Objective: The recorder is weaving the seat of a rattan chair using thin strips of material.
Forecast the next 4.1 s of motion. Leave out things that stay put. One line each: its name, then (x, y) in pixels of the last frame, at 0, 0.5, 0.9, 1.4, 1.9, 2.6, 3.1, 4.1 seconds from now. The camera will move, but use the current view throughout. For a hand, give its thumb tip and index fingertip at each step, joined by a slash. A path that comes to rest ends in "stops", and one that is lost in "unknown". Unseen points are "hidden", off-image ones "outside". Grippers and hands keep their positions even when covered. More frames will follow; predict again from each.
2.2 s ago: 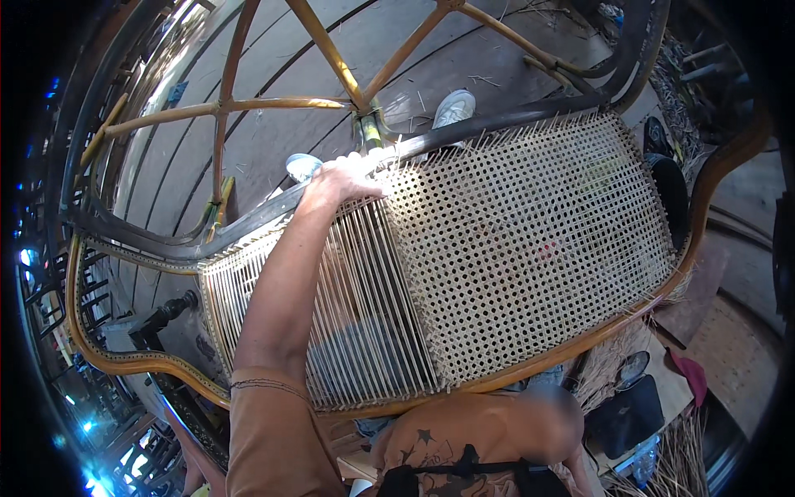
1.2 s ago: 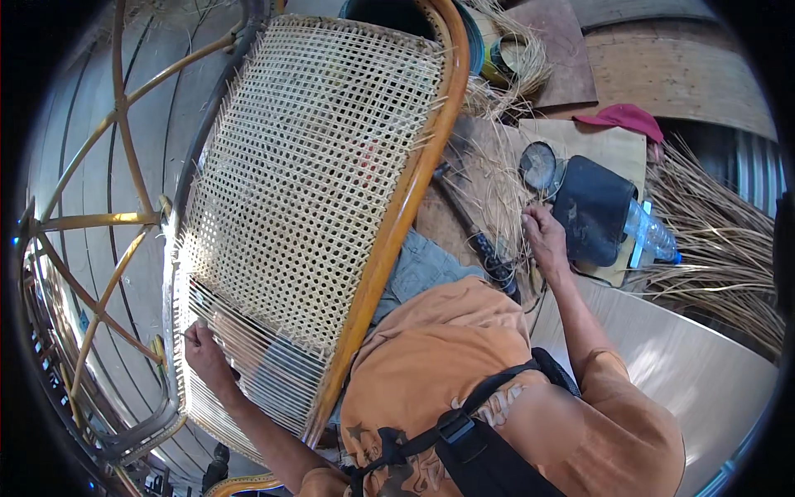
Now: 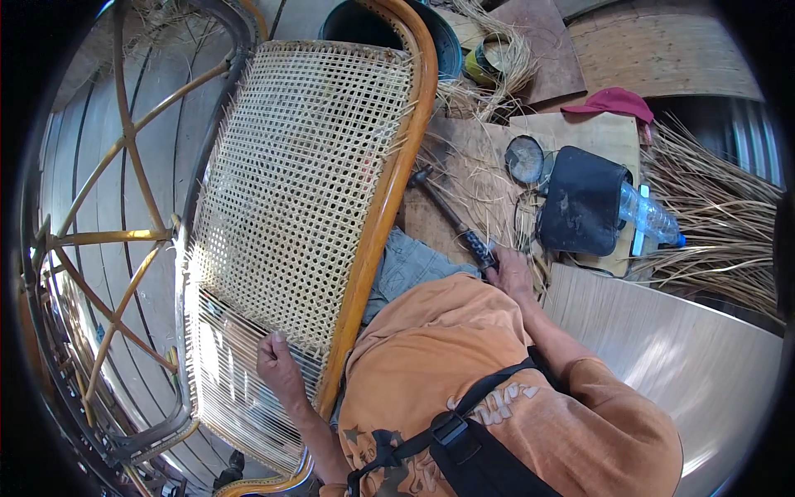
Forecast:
pruning shears with wrist loop: hidden hidden (500, 262) (495, 249) (480, 258) (269, 203) (212, 220) (210, 225)
hammer with black grip: (457, 224) (454, 216) (509, 208) (506, 208) (506, 208) hidden hidden hidden
left hand: (276, 334)/(282, 340) (279, 341)/(285, 347) (286, 349)/(292, 352) (285, 350)/(290, 352) (268, 327)/(271, 325) (269, 308)/(269, 302) stops
right hand: (489, 268)/(495, 252) (490, 253)/(498, 234) (534, 249)/(540, 234) (485, 271)/(492, 269) (485, 275)/(462, 256) (263, 226)/(291, 211) (210, 239)/(230, 208) (208, 240)/(220, 209)

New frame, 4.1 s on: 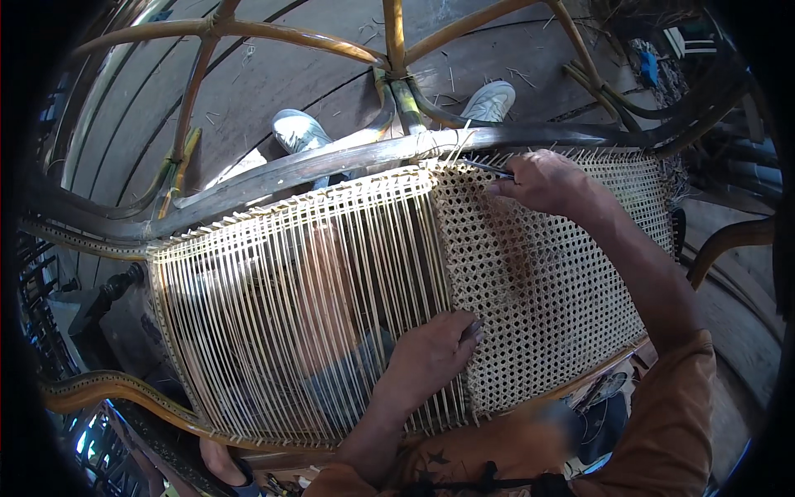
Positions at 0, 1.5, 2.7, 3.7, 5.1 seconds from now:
small knife with dark handle: (471, 331) (468, 328) (480, 163) (492, 199) (541, 200)
left hand: (479, 337)/(467, 326) (475, 337)/(468, 321) (504, 110)/(516, 144) (443, 166)/(455, 155) (452, 172)/(459, 162)
right hand: (492, 187)/(522, 183) (504, 189)/(530, 195) (596, 321)/(585, 303) (487, 215)/(498, 218) (534, 210)/(532, 214)

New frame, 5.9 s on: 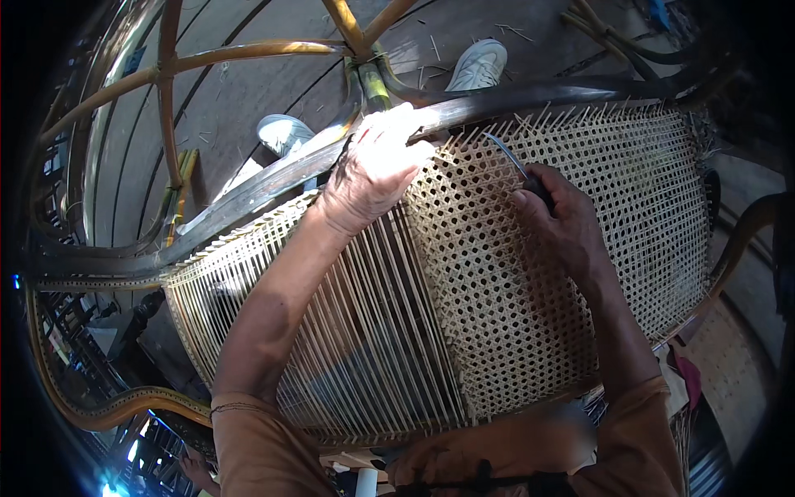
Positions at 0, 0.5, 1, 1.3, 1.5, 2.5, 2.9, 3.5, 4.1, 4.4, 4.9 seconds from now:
small knife with dark handle: (527, 178) (514, 174) (465, 163) (464, 165) (455, 165) (450, 163) (449, 169) (473, 171) (466, 180) (518, 193) (525, 188)
left hand: (416, 160)/(431, 147) (405, 159)/(431, 144) (402, 157)/(410, 139) (405, 167)/(419, 141) (406, 166)/(421, 141) (407, 155)/(418, 138) (405, 158)/(415, 142) (406, 150)/(415, 138) (412, 159)/(418, 140) (406, 155)/(420, 144) (406, 167)/(428, 153)
right hand: (520, 193)/(523, 187) (512, 190)/(518, 179) (489, 195)/(470, 157) (482, 197)/(464, 159) (479, 204)/(464, 168) (478, 191)/(457, 157) (478, 197)/(453, 165) (470, 158)/(476, 187) (472, 190)/(479, 205) (521, 190)/(507, 200) (529, 177)/(513, 192)

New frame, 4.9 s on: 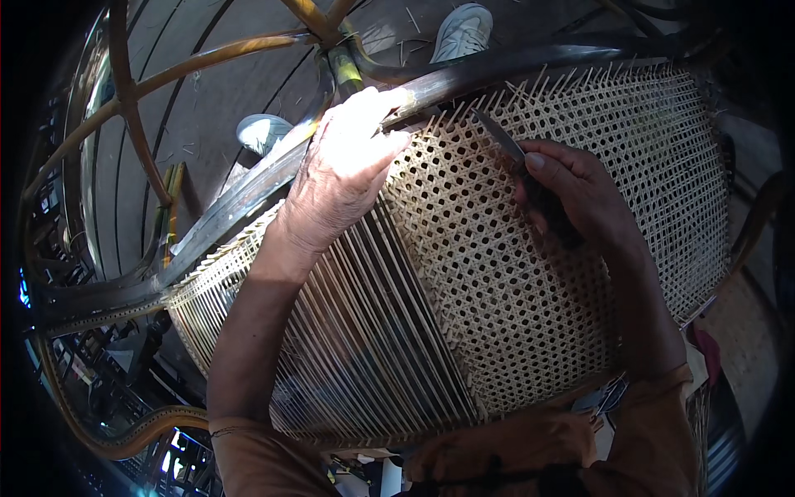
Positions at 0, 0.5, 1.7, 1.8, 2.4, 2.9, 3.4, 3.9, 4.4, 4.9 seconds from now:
small knife with dark handle: (527, 168) (455, 161) (517, 165) (518, 165) (462, 85) (382, 71) (400, 75) (415, 91) (483, 134) (473, 137)
left hand: (387, 156)/(409, 138) (377, 148)/(385, 125) (378, 153)/(386, 136) (379, 151)/(387, 134) (343, 151)/(357, 141) (366, 194)/(368, 172) (369, 191)/(381, 165) (368, 183)/(376, 166) (381, 168)/(407, 143) (380, 167)/(413, 139)
right hand: (530, 155)/(513, 173) (451, 161)/(464, 190) (515, 167)/(506, 177) (516, 166)/(504, 171) (434, 106)/(439, 68) (370, 112)/(358, 84) (383, 104)/(379, 70) (392, 109)/(389, 78) (484, 143)/(502, 143) (480, 144)/(503, 148)

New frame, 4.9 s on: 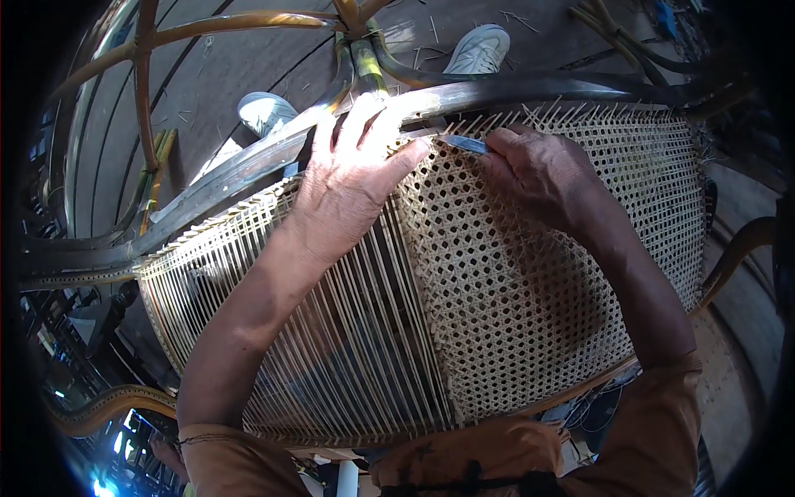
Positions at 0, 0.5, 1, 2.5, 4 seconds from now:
small knife with dark handle: (482, 149) (475, 148) (446, 132) (446, 136) (521, 106)
left hand: (391, 163)/(429, 141) (392, 164)/(422, 144) (406, 167)/(431, 136) (399, 158)/(411, 135) (376, 153)/(401, 135)
right hand: (488, 157)/(507, 164) (484, 161)/(494, 168) (458, 122)/(477, 117) (458, 128)/(487, 132) (536, 118)/(558, 117)

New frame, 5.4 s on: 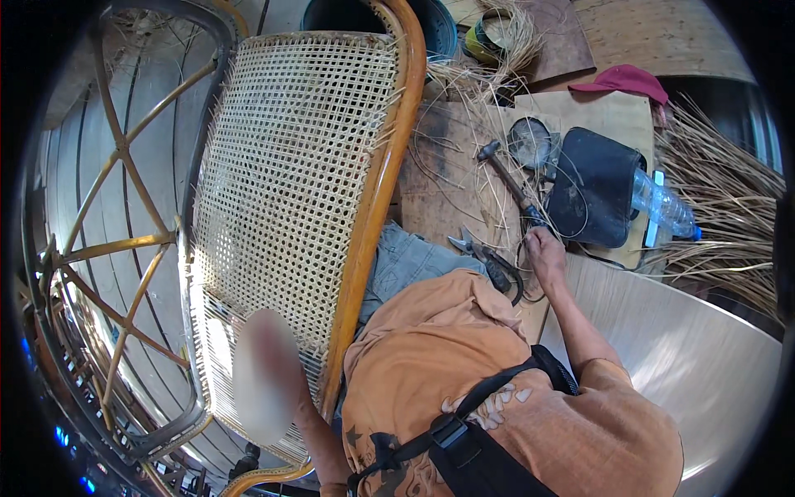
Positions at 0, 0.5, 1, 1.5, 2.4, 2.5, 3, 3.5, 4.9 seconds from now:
small knife with dark handle: (534, 236) (480, 261) (480, 261) hidden hidden hidden hidden hidden hidden
thin metal awl: hidden (505, 267) (526, 245) (440, 234) (205, 217) (171, 238) (177, 254) (180, 261) (171, 255)
left hand: (273, 338)/(268, 319) (298, 318)/(299, 300) (314, 314)/(317, 296) (324, 339)/(316, 324) (204, 270)/(195, 263) (205, 268)/(197, 263) (206, 291)/(196, 280) (218, 291)/(207, 270) (209, 286)/(201, 268)
right hand: (531, 236)/(531, 235) (522, 275)/(521, 274) (535, 235)/(532, 236) (548, 180)/(552, 175) (163, 153)/(169, 167) (136, 194)/(147, 204) (136, 211)/(151, 226) (140, 227)/(156, 235) (135, 221)/(151, 233)

